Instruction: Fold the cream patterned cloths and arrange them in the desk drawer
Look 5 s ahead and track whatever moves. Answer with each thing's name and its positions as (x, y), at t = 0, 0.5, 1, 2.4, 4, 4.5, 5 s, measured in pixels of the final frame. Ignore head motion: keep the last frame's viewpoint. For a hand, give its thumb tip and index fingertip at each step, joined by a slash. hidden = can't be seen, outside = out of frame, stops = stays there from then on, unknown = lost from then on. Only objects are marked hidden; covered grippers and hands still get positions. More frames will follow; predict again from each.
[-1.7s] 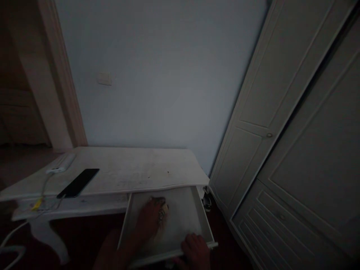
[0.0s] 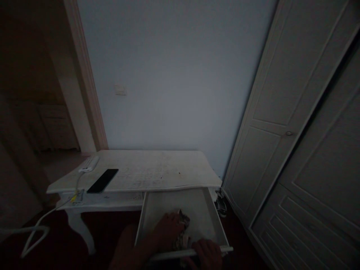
cream patterned cloth: (182, 229) (192, 217) (169, 202) (207, 223) (176, 222) (209, 228) (182, 204)
left hand: (178, 246)/(183, 229) (191, 235)/(194, 214) (168, 210)/(168, 193) (206, 235)/(207, 219) (173, 239)/(178, 219) (206, 233)/(208, 229) (181, 214)/(182, 199)

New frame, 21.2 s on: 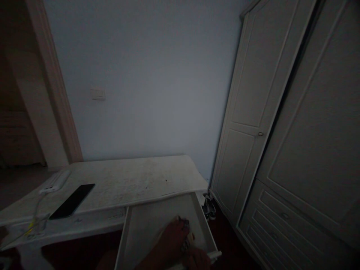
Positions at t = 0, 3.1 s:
cream patterned cloth: (186, 234) (162, 214)
left hand: (190, 251)/(190, 232) (134, 252)/(141, 236)
right hand: (184, 253)/(187, 257) (163, 217)/(164, 203)

